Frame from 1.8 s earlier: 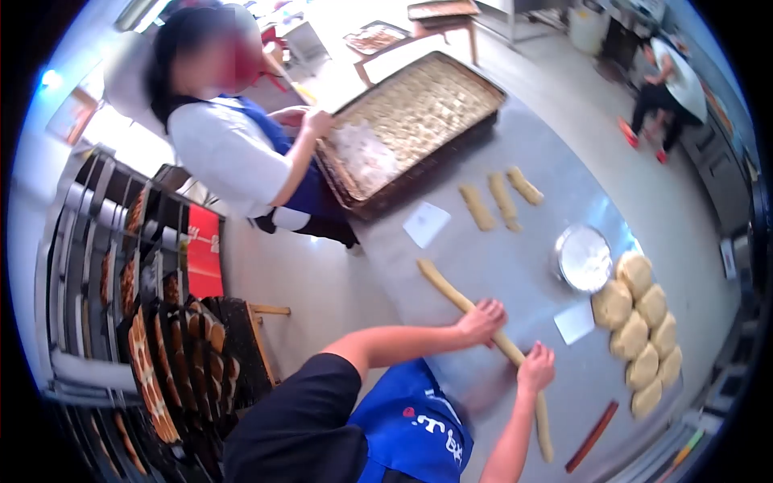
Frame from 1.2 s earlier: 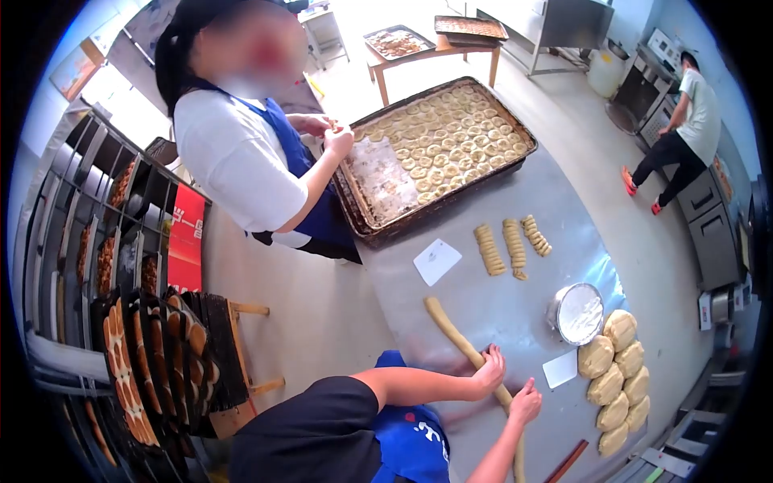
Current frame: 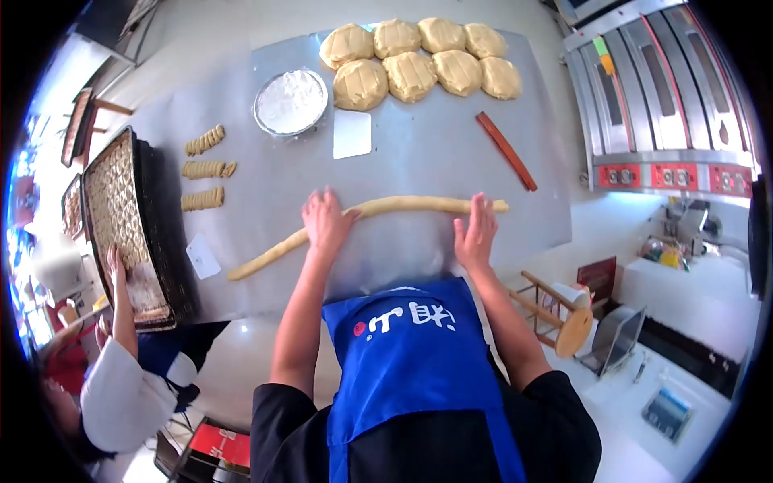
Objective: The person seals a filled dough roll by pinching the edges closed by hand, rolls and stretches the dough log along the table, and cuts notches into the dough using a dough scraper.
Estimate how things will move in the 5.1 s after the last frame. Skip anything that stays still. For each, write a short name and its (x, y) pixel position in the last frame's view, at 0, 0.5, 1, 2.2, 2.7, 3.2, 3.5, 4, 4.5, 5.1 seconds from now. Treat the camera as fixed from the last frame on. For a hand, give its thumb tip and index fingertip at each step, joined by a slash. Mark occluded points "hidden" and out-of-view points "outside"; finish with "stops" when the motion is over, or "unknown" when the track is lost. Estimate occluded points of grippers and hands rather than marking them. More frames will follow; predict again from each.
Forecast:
long dough log: (368, 209) (379, 214) (374, 207) (390, 216) (391, 218) (381, 215) (396, 213) (363, 213) stops
left hand: (355, 218)/(328, 191) (448, 234)/(437, 209) (451, 188)/(427, 161) (410, 210)/(395, 196) (473, 237)/(473, 211) (474, 206)/(459, 178) (448, 218)/(436, 187) (448, 219)/(435, 188) stops
right hand: (456, 220)/(478, 196) (457, 242)/(457, 212) (460, 181)/(474, 154) (431, 226)/(437, 193) (476, 241)/(481, 214) (482, 203)/(485, 176) (529, 201)/(533, 190) (508, 201)/(516, 175) (512, 202)/(508, 185) (513, 205)/(509, 188)

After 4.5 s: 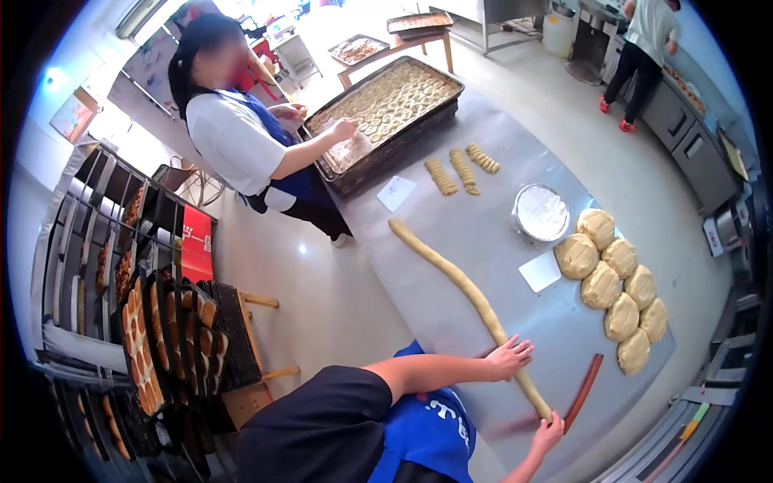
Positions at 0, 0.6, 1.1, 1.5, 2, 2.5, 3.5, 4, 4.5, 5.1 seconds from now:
long dough log: (486, 309) (482, 309) (487, 314) (507, 348) (513, 352) (518, 355) (515, 351) (509, 346) (506, 337) (494, 320)
left hand: (506, 382)/(532, 358) (505, 381)/(532, 357) (525, 416)/(540, 399) (542, 423)/(551, 414) (544, 419)/(553, 411) (548, 422)/(554, 416) (537, 424)/(563, 411) (521, 412)/(546, 398) (535, 396)/(553, 377) (546, 379)/(557, 353)
right hand: (544, 422)/(557, 411) (541, 425)/(554, 413) (545, 422)/(559, 414) (545, 425)/(553, 423) (544, 424)/(550, 421) (544, 426)/(550, 424) (544, 430)/(557, 423) (543, 421)/(556, 410) (540, 401)/(565, 391) (556, 376)/(580, 369)

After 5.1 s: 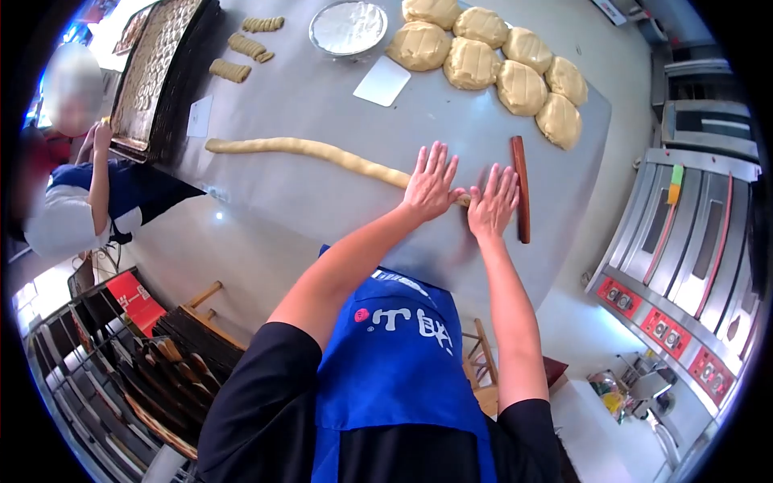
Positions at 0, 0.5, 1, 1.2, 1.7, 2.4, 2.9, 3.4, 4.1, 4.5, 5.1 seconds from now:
long dough log: (356, 163) (366, 170) (359, 155) (364, 146) (360, 155) (362, 168) (356, 166) (355, 151) (348, 161) stops
left hand: (463, 193)/(456, 158) (363, 154)/(360, 123) (352, 146)/(343, 116) (350, 137)/(335, 109) (298, 162)/(286, 146) (273, 159)/(265, 142) (294, 148)/(291, 118) (291, 135)/(285, 104) (229, 159)/(224, 140) (229, 158)/(227, 124) (247, 142)/(238, 110)
right hand: (472, 184)/(498, 164) (402, 182)/(425, 154) (358, 158)/(373, 129) (361, 155)/(381, 128) (376, 147)/(389, 152) (388, 131)/(392, 147) (299, 121)/(318, 106) (303, 129)/(321, 105) (305, 132)/(326, 122) (301, 124)/(324, 116) (271, 148)/(281, 119)

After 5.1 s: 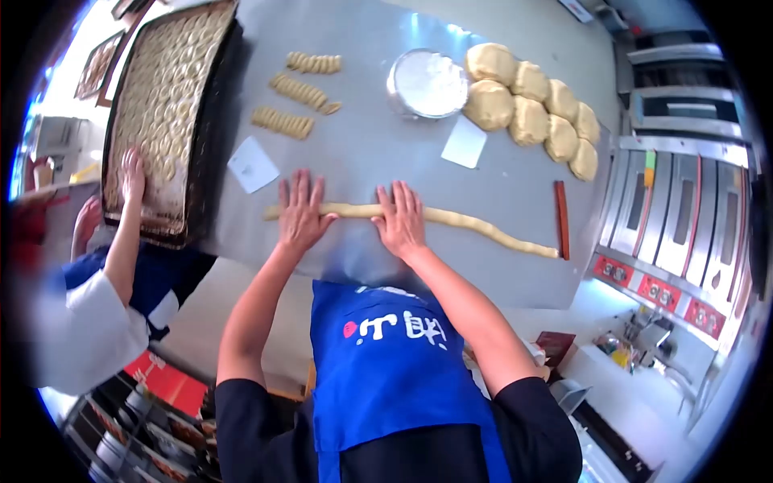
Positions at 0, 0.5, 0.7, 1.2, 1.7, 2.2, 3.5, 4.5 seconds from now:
long dough log: (413, 214) (419, 214) (421, 215) (443, 218) (491, 234) (485, 232) (516, 243) (495, 238)
white plastic dough scraper: (464, 142) (465, 136) (460, 135) (508, 249) (541, 287) (557, 287) (560, 260) (569, 260)
left hand: (339, 215)/(320, 177) (309, 239)/(290, 212) (307, 263)/(289, 239) (383, 223)/(386, 211) (469, 259)/(472, 251) (503, 236)/(503, 216) (558, 258)/(560, 246) (550, 256)/(550, 250)
right hand: (372, 220)/(381, 189) (442, 147)/(487, 139) (439, 146)/(483, 139) (509, 254)/(507, 246) (549, 294)/(545, 288) (567, 292)/(562, 284) (562, 266)/(565, 267) (571, 269)/(575, 268)

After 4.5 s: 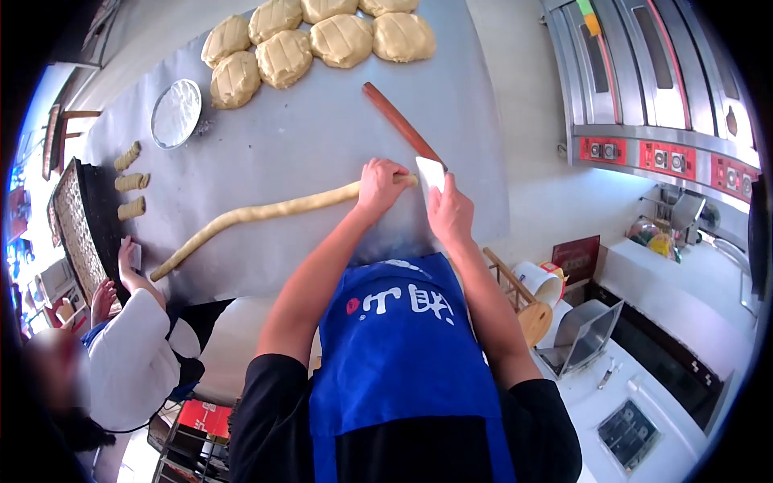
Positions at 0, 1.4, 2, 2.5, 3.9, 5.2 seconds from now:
long dough log: (278, 209) (282, 207) (279, 207) (272, 208) (274, 208) (260, 212)
white plastic dough scraper: (431, 176) (410, 175) (406, 182) (402, 188) (383, 181) (367, 191)
left hand: (407, 182)/(404, 174) (403, 183)/(399, 176) (395, 185)/(393, 176) (388, 188)/(386, 178) (368, 187)/(363, 176) (352, 191)/(347, 183)
right hand: (435, 188)/(443, 183) (415, 189)/(421, 179) (410, 192)/(416, 184) (405, 195)/(412, 185) (384, 189)/(389, 176) (365, 195)/(370, 180)

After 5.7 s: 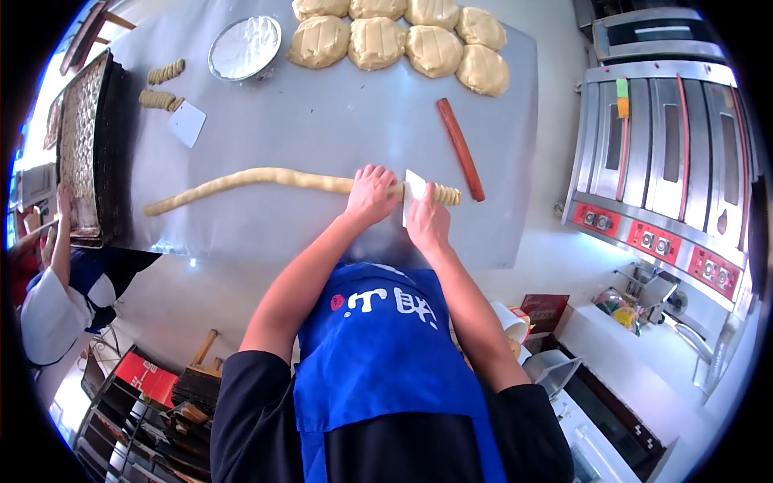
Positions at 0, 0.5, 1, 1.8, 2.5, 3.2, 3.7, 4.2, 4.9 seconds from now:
white plastic dough scraper: (414, 194) (406, 194) (409, 200) (453, 214) (440, 259) (424, 225) (427, 225) (431, 230) (433, 227)
left hand: (396, 192)/(393, 182) (387, 195)/(385, 184) (379, 199)/(378, 175) (393, 204)/(390, 183) (406, 207)/(407, 182) (388, 201)/(390, 182) (371, 231)/(386, 196) (368, 183)/(366, 160) (376, 205)/(383, 183)
right hand: (413, 197)/(423, 187) (406, 199)/(415, 189) (410, 204)/(423, 189) (461, 216)/(459, 213) (449, 263)/(448, 261) (426, 228)/(432, 220) (428, 228)/(432, 223) (431, 232)/(435, 230) (435, 231)/(437, 228)

